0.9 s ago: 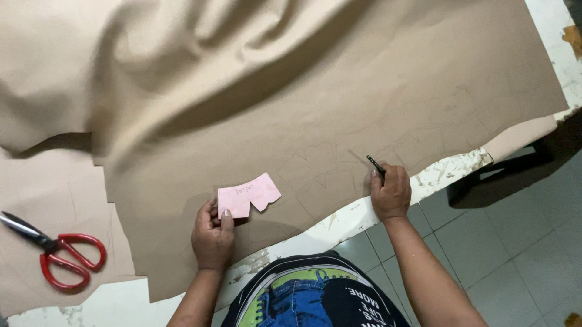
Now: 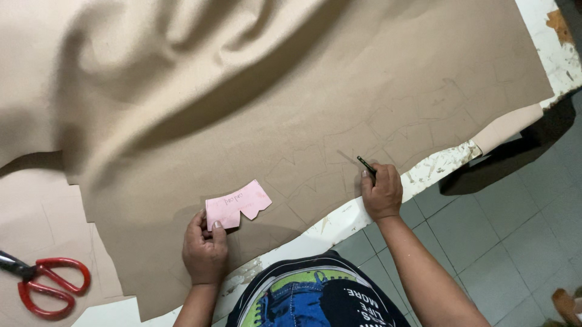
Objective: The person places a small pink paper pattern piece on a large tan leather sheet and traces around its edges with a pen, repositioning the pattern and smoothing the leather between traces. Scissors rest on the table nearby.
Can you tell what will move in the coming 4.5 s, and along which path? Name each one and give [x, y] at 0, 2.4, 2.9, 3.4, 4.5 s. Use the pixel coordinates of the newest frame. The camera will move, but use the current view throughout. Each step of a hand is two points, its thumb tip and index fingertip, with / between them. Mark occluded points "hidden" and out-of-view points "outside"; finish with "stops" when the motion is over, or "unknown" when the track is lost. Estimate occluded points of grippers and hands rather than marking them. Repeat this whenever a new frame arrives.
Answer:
dark green pen: [367, 166] hidden [363, 166] [292, 199] [274, 198]
left hand: [218, 223]/[204, 211] [155, 302]/[134, 297] [163, 303]/[139, 301] [217, 241]/[198, 224] [221, 228]/[214, 221]
right hand: [365, 174]/[373, 167] [337, 174]/[343, 176] [363, 177]/[368, 169] [302, 203]/[298, 195] [276, 201]/[275, 192]

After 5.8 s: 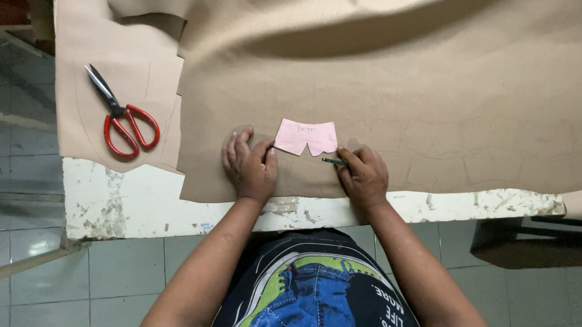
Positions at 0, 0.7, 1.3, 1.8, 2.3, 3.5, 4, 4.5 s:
pink paper pattern piece: [306, 136] [307, 136] [307, 135] [308, 136] [307, 135] [307, 136] [307, 135] [292, 134]
dark green pen: [336, 162] [335, 163] [334, 163] [337, 163] [337, 164] [333, 165] [344, 157] [308, 107]
left hand: [273, 153]/[272, 144] [278, 153]/[272, 146] [279, 151]/[273, 144] [279, 152]/[274, 145] [278, 151]/[273, 142] [280, 153]/[272, 145] [324, 173]/[322, 148] [324, 178]/[317, 154]
right hand: [340, 163]/[340, 151] [339, 162]/[341, 153] [339, 163]/[339, 150] [341, 165]/[341, 152] [338, 167]/[339, 152] [335, 163]/[337, 150] [346, 159]/[343, 147] [293, 118]/[298, 114]

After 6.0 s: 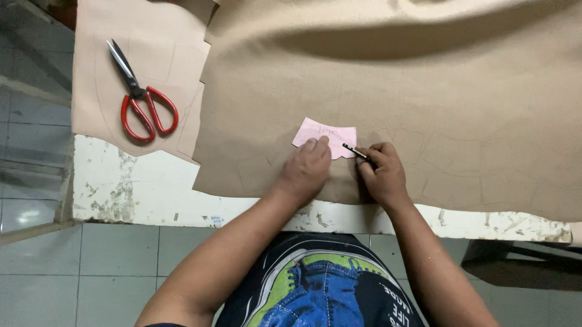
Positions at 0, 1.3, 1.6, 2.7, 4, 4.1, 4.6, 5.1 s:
pink paper pattern piece: [326, 137] [309, 132] [310, 131] [335, 138] stops
dark green pen: [357, 153] [321, 102] [330, 106] [385, 163] [349, 151] [343, 158] [336, 155] [318, 151]
left hand: [323, 161]/[328, 148] [330, 171]/[331, 155] [328, 170]/[334, 151] [331, 152]/[336, 148] [330, 122]/[325, 141] [332, 120]/[328, 137] [333, 113]/[330, 138] [328, 116]/[328, 139]
right hand: [360, 156]/[359, 146] [306, 111]/[309, 111] [312, 112]/[315, 112] [367, 161]/[369, 158] [330, 151]/[332, 146] [327, 157]/[329, 152] [319, 158]/[323, 153] [300, 150]/[301, 139]

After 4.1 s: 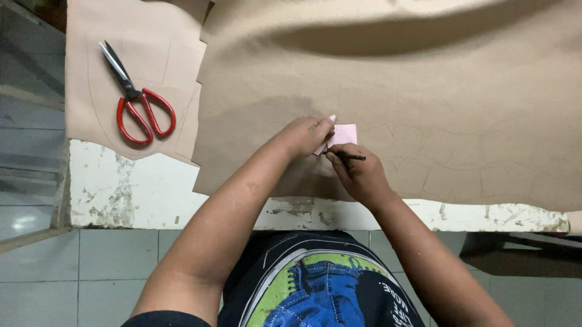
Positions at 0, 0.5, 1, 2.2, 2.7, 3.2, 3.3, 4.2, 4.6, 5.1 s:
pink paper pattern piece: [338, 134] [335, 137] [336, 136] [261, 139] stops
dark green pen: [346, 155] [339, 153] [321, 149] [330, 145] [319, 144] [286, 152] [287, 153] [286, 160] stops
left hand: [333, 118]/[329, 134] [334, 110]/[331, 135] [329, 113]/[329, 137] [241, 150]/[228, 128] [235, 142]/[220, 125] [238, 143]/[222, 125] [238, 143]/[221, 127] [237, 144]/[219, 131] stops
right hand: [330, 155]/[332, 150] [322, 156]/[326, 151] [303, 149]/[303, 138] [323, 165]/[331, 150] [318, 165]/[326, 150] [294, 167]/[289, 148] stops

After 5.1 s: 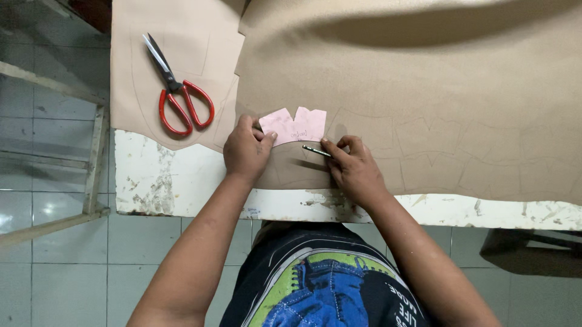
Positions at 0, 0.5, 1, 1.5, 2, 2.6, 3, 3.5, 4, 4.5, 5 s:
pink paper pattern piece: [294, 126] [293, 125] [279, 119] [269, 129] [286, 124] [289, 123] [290, 120] [300, 116] [315, 122] [304, 124] [292, 128]
dark green pen: [318, 152] [318, 150] [279, 120] [262, 100] [299, 92] [315, 88] [337, 97] [351, 122] [330, 143] [340, 159] [555, 241]
left hand: [274, 135]/[257, 124] [288, 146]/[291, 133] [321, 168]/[303, 133] [320, 167]/[311, 133] [319, 166]/[311, 132] [318, 165]/[310, 135] [312, 155]/[312, 132] [315, 118]/[306, 124] [313, 104]/[306, 122] [305, 130]/[297, 125] [295, 149]/[287, 122]
right hand: [330, 162]/[322, 142] [331, 161]/[325, 143] [272, 133]/[273, 131] [254, 112]/[258, 111] [281, 101]/[285, 98] [300, 98]/[302, 96] [320, 103]/[323, 100] [333, 124]/[336, 120] [315, 145]/[314, 139] [330, 166]/[326, 162] [542, 244]/[574, 239]

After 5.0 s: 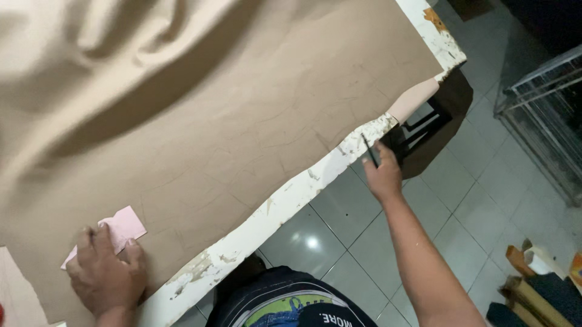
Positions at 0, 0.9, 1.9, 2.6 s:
dark green pen: [370, 151] [356, 111] [254, 211] [268, 183]
right hand: [366, 159]/[377, 141] [352, 117]/[357, 103] [269, 209]/[259, 197] [279, 193]/[275, 174]

